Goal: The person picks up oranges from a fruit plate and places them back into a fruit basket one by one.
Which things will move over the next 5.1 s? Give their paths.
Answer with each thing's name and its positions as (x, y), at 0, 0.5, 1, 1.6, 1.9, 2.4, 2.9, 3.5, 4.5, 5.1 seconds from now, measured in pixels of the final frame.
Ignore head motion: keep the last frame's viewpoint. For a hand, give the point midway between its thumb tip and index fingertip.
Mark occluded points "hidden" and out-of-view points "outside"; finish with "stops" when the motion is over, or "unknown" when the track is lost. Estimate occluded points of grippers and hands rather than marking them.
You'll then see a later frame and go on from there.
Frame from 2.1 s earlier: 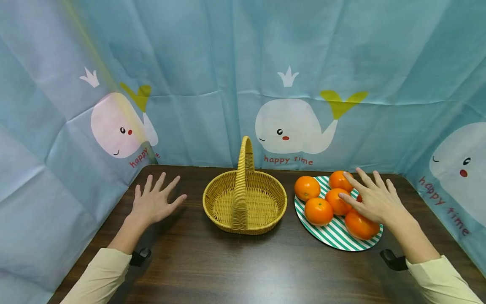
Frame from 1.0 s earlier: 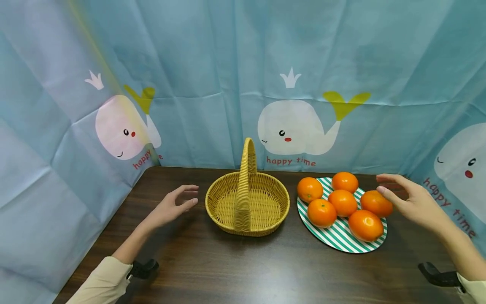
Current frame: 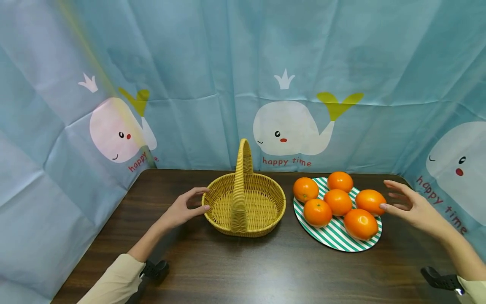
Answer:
orange: (371, 203) (371, 203) (375, 200) (376, 186) (364, 182) (344, 181) (327, 181) (301, 186) (274, 198) (265, 206)
right hand: (382, 195) (372, 198) (375, 197) (378, 184) (366, 179) (346, 178) (327, 178) (300, 183) (270, 196) (286, 192)

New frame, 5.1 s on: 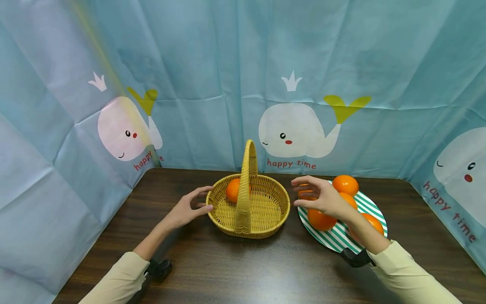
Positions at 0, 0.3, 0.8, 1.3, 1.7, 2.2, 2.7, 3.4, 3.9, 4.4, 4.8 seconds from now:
orange: (367, 228) (367, 228) (367, 228) (367, 228) (367, 228) (367, 228) (367, 229) (372, 210) (358, 193) (340, 187) (323, 188)
right hand: (291, 194) (311, 190) (344, 189) (372, 198) (378, 210) (367, 219) (365, 225) (373, 207) (358, 190) (338, 184) (322, 183)

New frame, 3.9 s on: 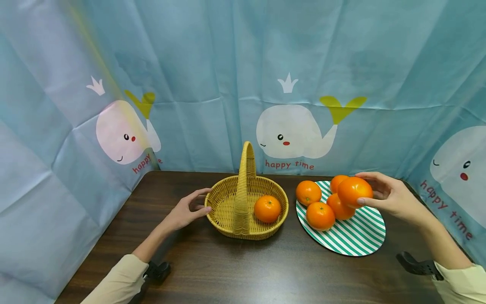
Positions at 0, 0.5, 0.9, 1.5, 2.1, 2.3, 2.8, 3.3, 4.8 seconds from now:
orange: (355, 193) (336, 187) (319, 188) (295, 186) (273, 182) (269, 182) (260, 187) (239, 216) (239, 216)
right hand: (356, 189) (336, 184) (319, 183) (293, 181) (268, 177) (264, 178) (264, 178) (283, 178) (346, 192)

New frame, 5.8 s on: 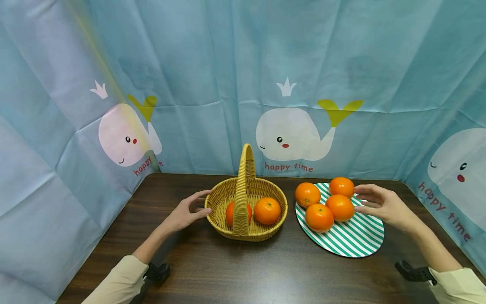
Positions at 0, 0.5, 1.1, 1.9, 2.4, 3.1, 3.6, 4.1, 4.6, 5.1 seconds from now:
orange: (342, 188) (342, 188) (342, 188) (343, 188) (346, 180) (328, 176) (317, 181) (311, 178) (292, 179) (275, 181)
right hand: (353, 200) (353, 188) (343, 181) (340, 183) (343, 176) (326, 172) (316, 178) (308, 174) (288, 176) (270, 177)

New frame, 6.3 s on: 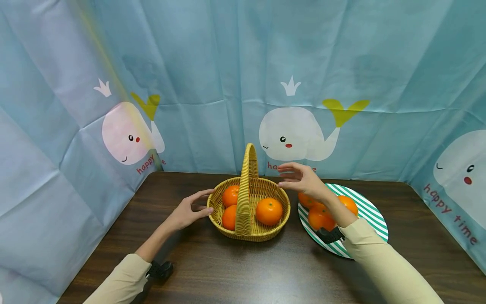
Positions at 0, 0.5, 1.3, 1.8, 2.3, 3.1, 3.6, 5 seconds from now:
orange: (344, 209) (344, 209) (344, 209) (344, 209) (344, 208) (348, 202) (347, 192) (320, 179)
right hand: (276, 176) (297, 176) (335, 184) (345, 196) (344, 206) (349, 200) (349, 190) (321, 177)

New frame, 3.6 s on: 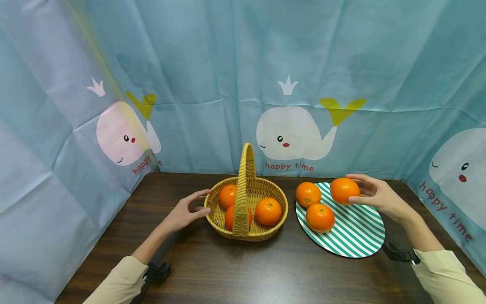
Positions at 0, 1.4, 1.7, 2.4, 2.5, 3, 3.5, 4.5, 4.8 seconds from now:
orange: (345, 191) (317, 178) (309, 179) (289, 179) (286, 179) (278, 181) (271, 181) (251, 196) (251, 196)
right hand: (346, 189) (318, 176) (309, 177) (288, 177) (286, 177) (276, 178) (268, 180) (296, 179) (307, 179)

